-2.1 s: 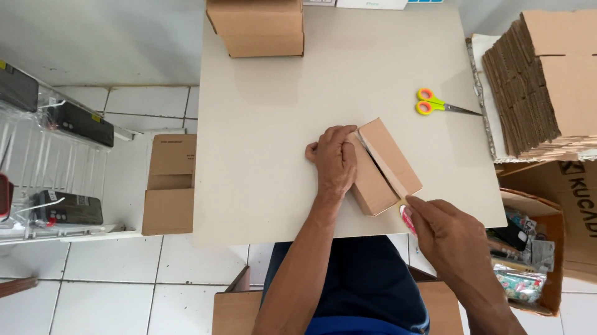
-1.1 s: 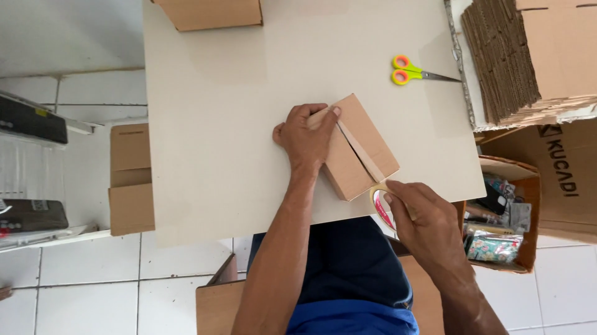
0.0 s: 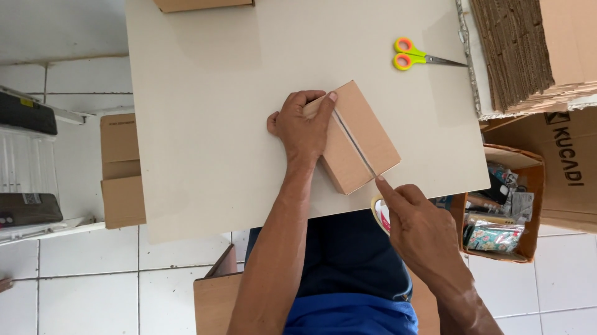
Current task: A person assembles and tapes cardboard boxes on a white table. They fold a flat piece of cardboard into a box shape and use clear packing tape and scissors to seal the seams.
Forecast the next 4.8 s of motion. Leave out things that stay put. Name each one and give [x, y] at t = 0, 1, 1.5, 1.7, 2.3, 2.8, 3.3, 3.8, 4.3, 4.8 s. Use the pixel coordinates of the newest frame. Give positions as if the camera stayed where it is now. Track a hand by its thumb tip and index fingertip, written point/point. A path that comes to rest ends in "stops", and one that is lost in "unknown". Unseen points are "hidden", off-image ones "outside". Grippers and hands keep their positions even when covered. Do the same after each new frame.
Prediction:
small brown cardboard box: [355, 139] [355, 139] [350, 140] [340, 151] [334, 154] [334, 166] [320, 198] [326, 217] [333, 218] [330, 224]
roll of clear tape: [382, 215] [380, 210] [382, 206] [387, 207] [388, 199] [387, 191] [372, 166] [371, 163] [377, 153] [365, 145]
left hand: [333, 95]/[327, 100] [316, 98]/[329, 106] [338, 115]/[318, 92] [327, 126]/[301, 111] [277, 123]/[280, 123] [341, 152]/[337, 132] [363, 164]/[353, 155] [360, 170]/[354, 170] [364, 167]/[360, 168] [358, 168]/[360, 168]
right hand: [396, 206]/[379, 178] [396, 208]/[377, 178] [398, 202]/[376, 173] [397, 185]/[376, 176] [399, 179]/[381, 173] [390, 173]/[372, 172] [367, 161]/[356, 164] [364, 153]/[361, 140] [381, 135]/[377, 117] [357, 183]/[359, 174]

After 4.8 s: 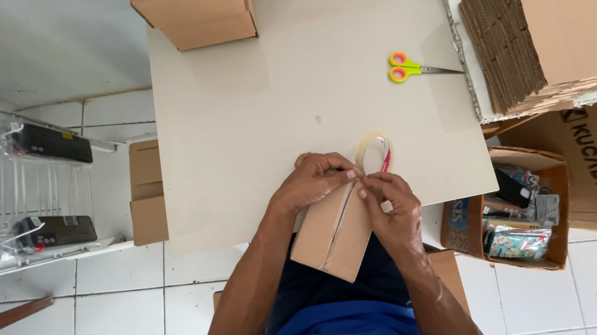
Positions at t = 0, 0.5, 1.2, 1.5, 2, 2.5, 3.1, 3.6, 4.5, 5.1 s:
left hand: [359, 175]/[361, 176] [359, 178]/[365, 174] [344, 188]/[358, 178] [345, 186]/[356, 176] [345, 182]/[354, 174] [346, 181]/[353, 175] [351, 182]/[352, 182] [350, 184]/[352, 178] [352, 180]/[349, 185] [357, 183]/[356, 181]
right hand: [360, 190]/[361, 181] [357, 190]/[363, 191] [358, 194]/[362, 181] [361, 190]/[374, 174] [367, 184]/[368, 178] [337, 195]/[363, 178] [343, 190]/[360, 177] [334, 200]/[354, 180] [328, 253]/[359, 199] [387, 139]/[383, 127]

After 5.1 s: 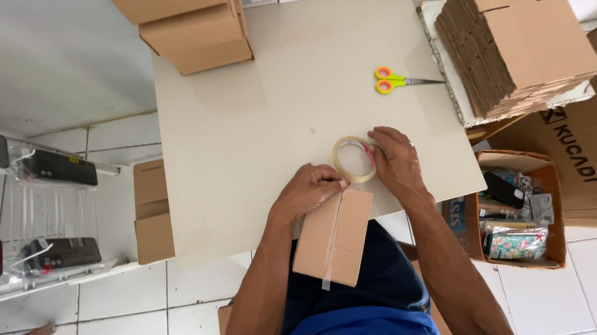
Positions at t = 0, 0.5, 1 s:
right hand: [375, 146]/[370, 135] [379, 153]/[379, 152] [324, 284]/[326, 271]

